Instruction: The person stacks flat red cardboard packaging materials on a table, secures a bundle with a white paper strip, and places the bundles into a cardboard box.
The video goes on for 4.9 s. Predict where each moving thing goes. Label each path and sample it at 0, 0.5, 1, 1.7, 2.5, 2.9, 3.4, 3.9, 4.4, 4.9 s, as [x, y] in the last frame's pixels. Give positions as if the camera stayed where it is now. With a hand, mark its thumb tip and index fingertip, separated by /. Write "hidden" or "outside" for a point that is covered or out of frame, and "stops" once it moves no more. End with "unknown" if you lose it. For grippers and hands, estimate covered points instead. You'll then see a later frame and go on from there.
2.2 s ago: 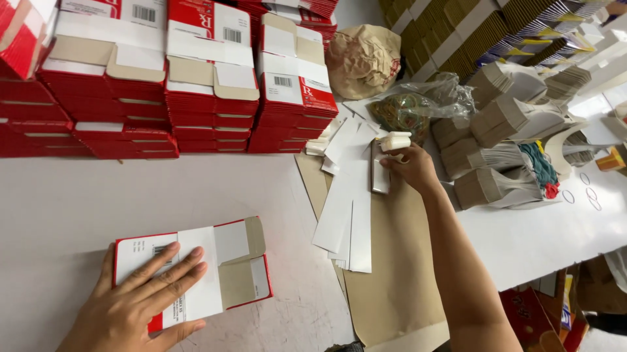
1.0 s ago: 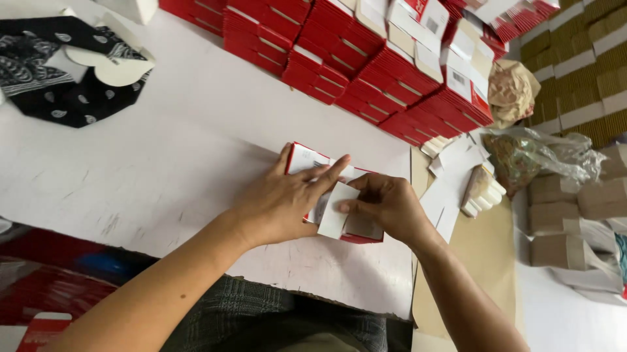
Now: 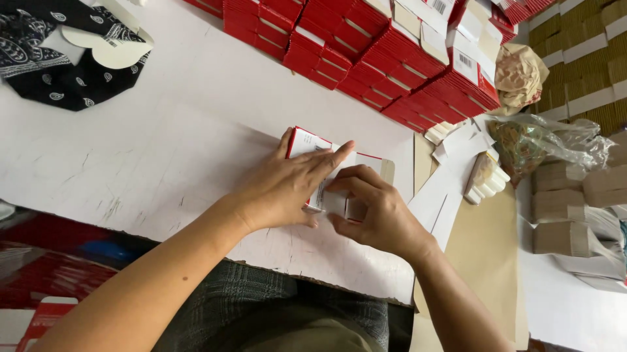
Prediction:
red carton bundle with white paper band: [338, 176] [336, 182] [344, 242] [336, 236] outside outside hidden hidden hidden hidden
left hand: [318, 228]/[351, 140] [328, 163]/[311, 114] [305, 283]/[296, 189] [301, 272]/[296, 208] outside/[357, 3] outside outside outside outside outside
right hand: [334, 215]/[330, 189] [333, 221]/[387, 165] [361, 292]/[399, 211] [356, 278]/[375, 208] [422, 246]/[437, 214] [377, 260]/[381, 229] [282, 272]/[277, 250] outside outside outside/[180, 346]

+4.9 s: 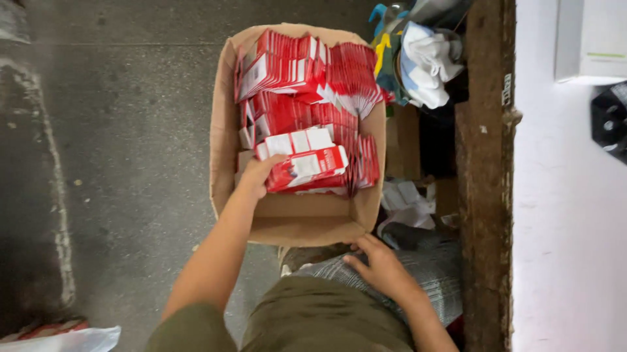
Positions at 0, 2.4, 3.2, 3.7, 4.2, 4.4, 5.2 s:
stack of flat red cartons: [304, 161] [610, 350] outside outside outside outside outside
stack of flat red cartons: [351, 73] [338, 76] [316, 85] outside outside outside outside
left hand: [280, 156]/[274, 152] [354, 93]/[329, 32] [286, 109]/[284, 55] outside outside outside outside
right hand: [346, 260]/[350, 244] outside/[542, 339] outside outside outside outside outside

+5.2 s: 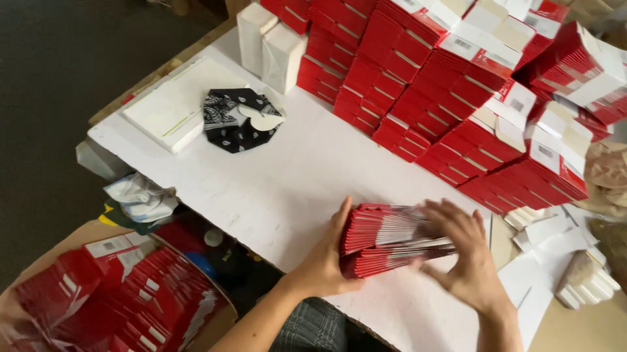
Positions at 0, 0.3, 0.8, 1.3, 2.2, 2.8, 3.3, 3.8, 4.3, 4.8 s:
stack of flat red cartons: [397, 258] [393, 248] [400, 266] [395, 269] [381, 256] [398, 261] [393, 259] [389, 261] [477, 330] [454, 328]
stack of flat red cartons: [392, 225] [392, 219] [402, 245] [402, 252] [379, 237] [398, 254] [392, 253] [388, 253] [477, 317] [454, 317]
left hand: [366, 278]/[343, 199] [365, 267]/[351, 188] [376, 288]/[368, 199] [377, 295]/[367, 201] [378, 294]/[365, 211] [381, 284]/[374, 245] [389, 293]/[372, 243] [394, 285]/[368, 235] [427, 334]/[406, 311] outside/[400, 290]
right hand: [406, 265]/[419, 207] [439, 232]/[442, 223] [473, 276]/[454, 270] [468, 272]/[439, 272] [336, 295]/[386, 205] [357, 252]/[358, 240] [349, 273]/[380, 240] [411, 259]/[418, 244] [448, 288]/[410, 273] [429, 287]/[421, 288]

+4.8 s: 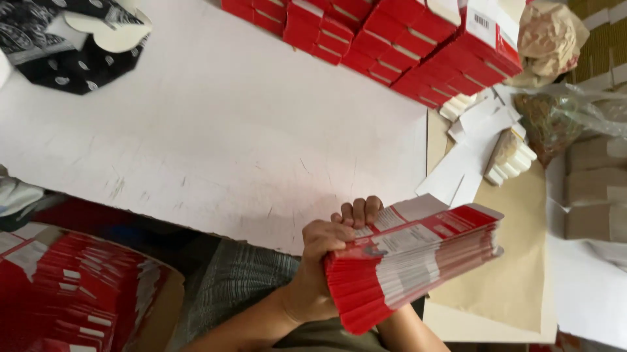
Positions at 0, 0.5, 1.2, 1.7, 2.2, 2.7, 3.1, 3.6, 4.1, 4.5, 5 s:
stack of flat red cartons: [407, 264] [361, 200] [344, 209] [369, 207] [339, 211] [358, 216] [371, 267] [339, 212] [372, 225] stops
stack of flat red cartons: [407, 252] [360, 185] [338, 196] [366, 200] [336, 195] [350, 193] [367, 239] [334, 195] [375, 209] [373, 205] [371, 204]
left hand: [382, 295]/[346, 246] [338, 246]/[323, 146] [337, 241]/[325, 162] [342, 224]/[332, 180] [345, 240]/[328, 168] [347, 265]/[332, 160] [305, 223]/[351, 215] [348, 255]/[340, 169] [344, 262]/[342, 166] [346, 256]/[338, 165] [346, 256]/[337, 164]
right hand: [380, 222]/[372, 224] [439, 220]/[412, 203] [300, 240]/[351, 156] [296, 207]/[314, 174] [305, 294]/[370, 148] [347, 259]/[367, 204] [345, 304]/[403, 263] [326, 259]/[339, 174] [376, 180]/[369, 171] [371, 181]/[359, 162] [367, 186]/[359, 172]

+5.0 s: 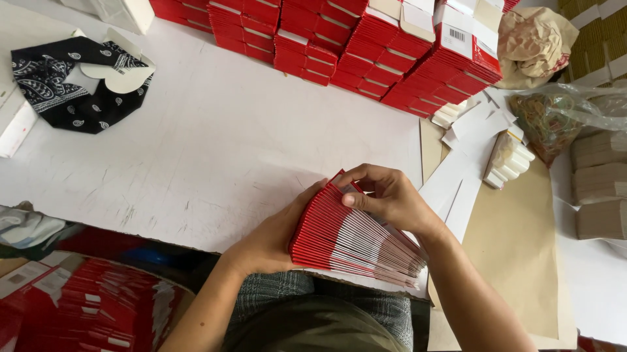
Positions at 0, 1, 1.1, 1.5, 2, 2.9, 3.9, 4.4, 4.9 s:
stack of flat red cartons: [351, 235] [352, 240] [352, 240] [349, 241] [348, 253] [338, 253] [348, 256] stops
stack of flat red cartons: [358, 215] [358, 217] [358, 217] [358, 213] [366, 205] [251, 116] stops
left hand: [330, 270]/[318, 179] [329, 272]/[319, 179] [329, 272]/[319, 179] [328, 269]/[318, 180] [325, 274]/[321, 195] [310, 265]/[313, 214] [327, 276]/[316, 188] [324, 269]/[323, 202] [324, 268]/[317, 191]
right hand: [346, 199]/[338, 187] [344, 193]/[332, 186] [340, 201]/[331, 187] [337, 195]/[325, 189] [348, 195]/[335, 162] [268, 139]/[269, 135] [333, 220]/[320, 209] [328, 222]/[312, 209] [324, 232]/[314, 214]

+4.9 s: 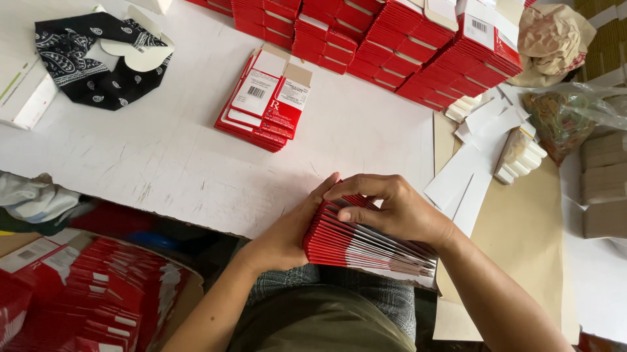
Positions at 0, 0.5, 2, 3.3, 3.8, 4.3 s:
stack of flat red cartons: [362, 242] [363, 247] [357, 243] [367, 250] [367, 253] [369, 257]
left hand: [336, 252]/[332, 175] [335, 250]/[338, 187] [330, 255]/[325, 213] [341, 251]/[336, 216] [342, 253]/[338, 212] [340, 255]/[338, 211]
right hand: [340, 215]/[330, 197] [338, 223]/[325, 201] [325, 139]/[325, 143] [337, 241]/[328, 214] [335, 252]/[321, 218] [335, 259]/[320, 226]

